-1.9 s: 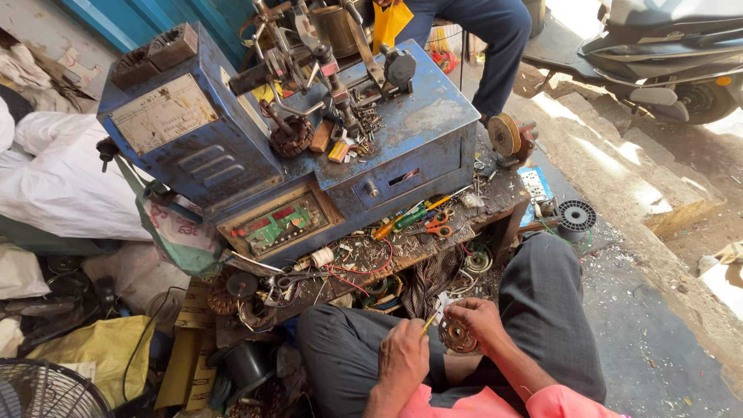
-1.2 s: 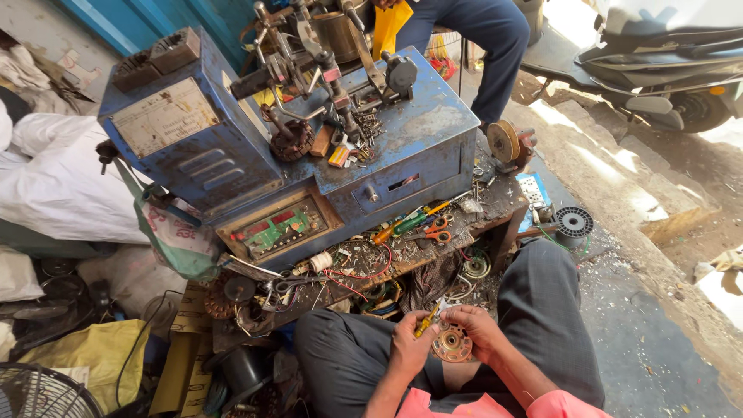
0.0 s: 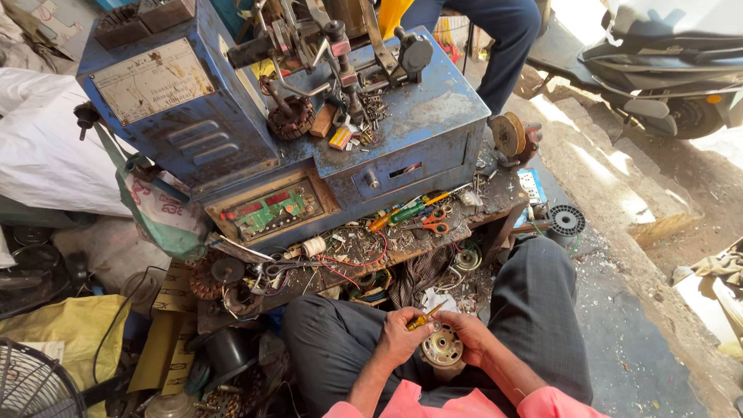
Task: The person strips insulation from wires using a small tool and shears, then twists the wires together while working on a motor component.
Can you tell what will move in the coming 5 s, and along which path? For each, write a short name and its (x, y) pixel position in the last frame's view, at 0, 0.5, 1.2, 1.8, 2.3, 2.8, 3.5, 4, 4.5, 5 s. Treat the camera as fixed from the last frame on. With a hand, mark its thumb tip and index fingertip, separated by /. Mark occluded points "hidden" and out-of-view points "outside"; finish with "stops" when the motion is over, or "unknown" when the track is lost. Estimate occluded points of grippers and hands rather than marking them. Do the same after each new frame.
round metal motor component: (442, 345) (446, 343) (445, 338) (446, 341) (444, 351) (433, 349) (358, 280) (349, 266) stops
small yellow screwdriver: (423, 319) (416, 317) (423, 332) (428, 327) (424, 331) (421, 335) (398, 316) (384, 305) (424, 356) (401, 333)
left hand: (433, 327)/(429, 323) (424, 316)/(423, 315) (424, 340)/(418, 330) (425, 341)/(423, 335) (421, 354)/(421, 353) (442, 366)/(420, 329) (380, 292)/(344, 270) (390, 307)/(388, 306) (426, 334)/(428, 337) (385, 322)/(409, 328)
right hand: (439, 315)/(433, 319) (446, 312)/(439, 311) (443, 311)/(442, 310) (439, 317)/(439, 317) (440, 326)/(442, 327) (452, 330)/(441, 326) (453, 323)/(449, 325) (449, 327)/(443, 326) (468, 283)/(455, 269) (387, 392)/(384, 345)

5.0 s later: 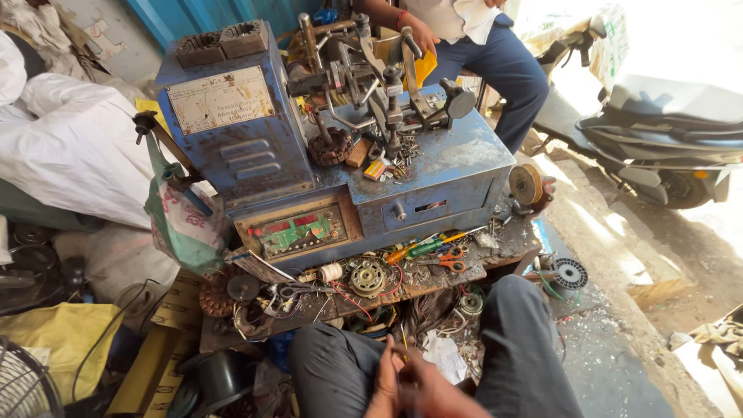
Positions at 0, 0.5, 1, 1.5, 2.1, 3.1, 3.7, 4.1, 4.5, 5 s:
small yellow screwdriver: (405, 344) (406, 347) (410, 342) (410, 340) (411, 341) (410, 342) (410, 345) (411, 350) (406, 344) (389, 360)
left hand: (392, 331)/(412, 340) (382, 330)/(415, 337) (386, 330)/(417, 337) (388, 326)/(417, 333) (386, 328)/(418, 335) (386, 328)/(417, 334) (384, 329)/(416, 335) (387, 339)/(416, 344) (389, 338)/(414, 338) (398, 349)/(401, 351)
right hand: (396, 385)/(394, 345) (401, 393)/(401, 383) (401, 382)/(405, 369) (400, 377)/(406, 370) (403, 388)/(407, 379) (403, 387)/(407, 378) (402, 386)/(407, 380) (404, 386)/(404, 383) (401, 387)/(398, 379) (410, 373)/(411, 369)

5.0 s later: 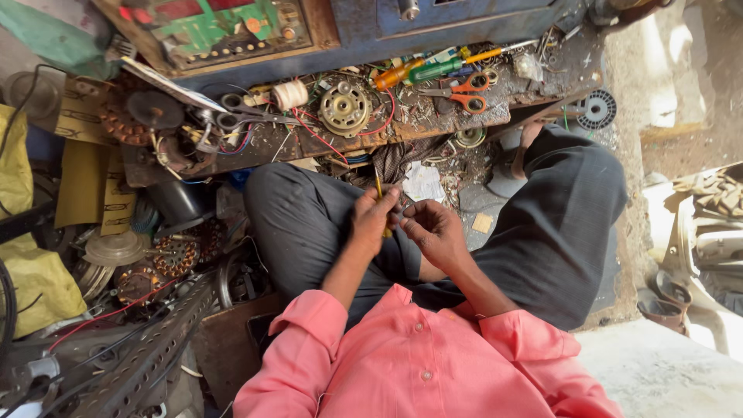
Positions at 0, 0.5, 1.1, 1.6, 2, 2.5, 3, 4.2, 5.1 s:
small yellow screwdriver: (381, 200) (360, 196) (326, 191) (372, 234) (381, 229) (362, 223) (364, 217) (367, 219) (357, 204)
thin green and dark wire bunch: hidden hidden (403, 173) (433, 197) (421, 207) (431, 193) (429, 209) (424, 211) (390, 212)
left hand: (394, 190)/(397, 191) (377, 106)/(380, 92) (362, 190)/(361, 187) (395, 227)/(392, 219) (404, 231)/(393, 231) (394, 226)/(387, 210) (398, 218)/(388, 199) (400, 218)/(395, 214) (362, 177)/(365, 181)
right hand: (404, 222)/(406, 217) (405, 230)/(408, 224) (415, 230)/(414, 208) (426, 210)/(423, 208) (416, 220)/(410, 216) (434, 200)/(426, 202) (415, 217)/(409, 214) (405, 228)/(406, 225) (408, 214)/(415, 205)

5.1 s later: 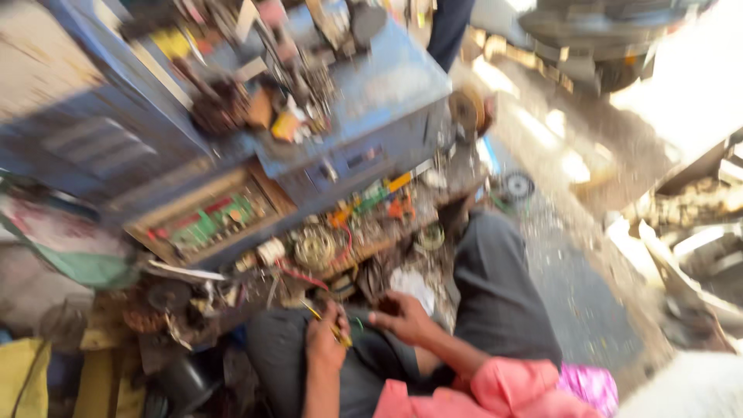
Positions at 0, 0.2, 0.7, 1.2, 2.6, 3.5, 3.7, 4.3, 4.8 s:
small yellow screwdriver: (332, 327) (350, 323) (356, 334) (355, 320) (356, 324) (353, 319) (354, 316) (355, 313) (363, 316)
thin green and dark wire bunch: (359, 323) hidden hidden hidden (374, 310) (370, 306) (371, 307) hidden hidden
left hand: (329, 304)/(333, 306) (360, 308)/(361, 312) (371, 321)/(376, 324) (375, 316)/(378, 316) (371, 313)/(376, 317) (368, 310)/(370, 309) (374, 312)/(375, 314) (373, 310)/(373, 318) (381, 306)/(381, 318)
right hand: (370, 318)/(375, 309) (370, 317)/(372, 300) (378, 310)/(377, 307) (378, 305)/(380, 303) (377, 310)/(379, 308) (374, 298)/(374, 299) (372, 302)/(373, 303) (373, 297)/(381, 306) (379, 287)/(383, 301)

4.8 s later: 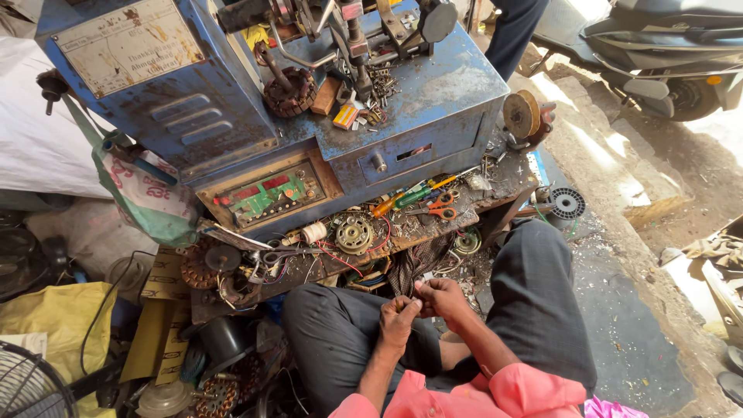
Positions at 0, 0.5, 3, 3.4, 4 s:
small yellow screwdriver: (398, 308) (402, 323) (370, 332) (363, 328) (367, 315)
thin green and dark wire bunch: hidden (417, 325) (399, 331) (396, 320) (390, 303)
orange-handled scissors: (437, 208) (437, 208) (415, 232) (394, 306) (399, 308)
left hand: (417, 301)/(415, 312) (416, 320)/(420, 325) (392, 327)/(394, 322) (387, 319)/(386, 318) (387, 306)/(384, 303)
right hand: (417, 282)/(419, 296) (442, 267)/(435, 271) (434, 232)/(432, 228) (425, 332)/(411, 307) (416, 355)/(397, 324)

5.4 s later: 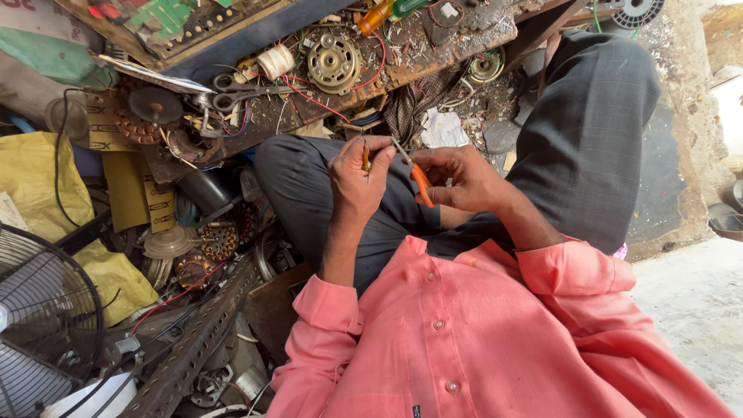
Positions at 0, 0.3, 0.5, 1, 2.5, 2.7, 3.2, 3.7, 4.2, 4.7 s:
small yellow screwdriver: (366, 159) (374, 160) (382, 160) (371, 156) (358, 163) (358, 162) (376, 159) (376, 163) (363, 169) (382, 162)
orange-handled scissors: (417, 176) (415, 177) (417, 177) (415, 182) (453, 128) (424, 169) (415, 180) (414, 182) (464, 119) (416, 185)
left hand: (390, 148)/(386, 143) (393, 149)/(389, 147) (396, 150)/(391, 152) (391, 148)/(388, 147) (384, 157)/(384, 155) (383, 155)/(381, 153) (389, 153)/(390, 154) (388, 153)/(389, 154) (386, 160)/(386, 159) (389, 159)/(385, 153)
right hand: (421, 198)/(406, 164) (423, 199)/(409, 163) (428, 192)/(410, 157) (428, 197)/(412, 158) (446, 147)/(447, 117) (424, 193)/(415, 151) (424, 198)/(409, 158) (423, 201)/(409, 171) (454, 140)/(456, 111) (418, 208)/(404, 169)

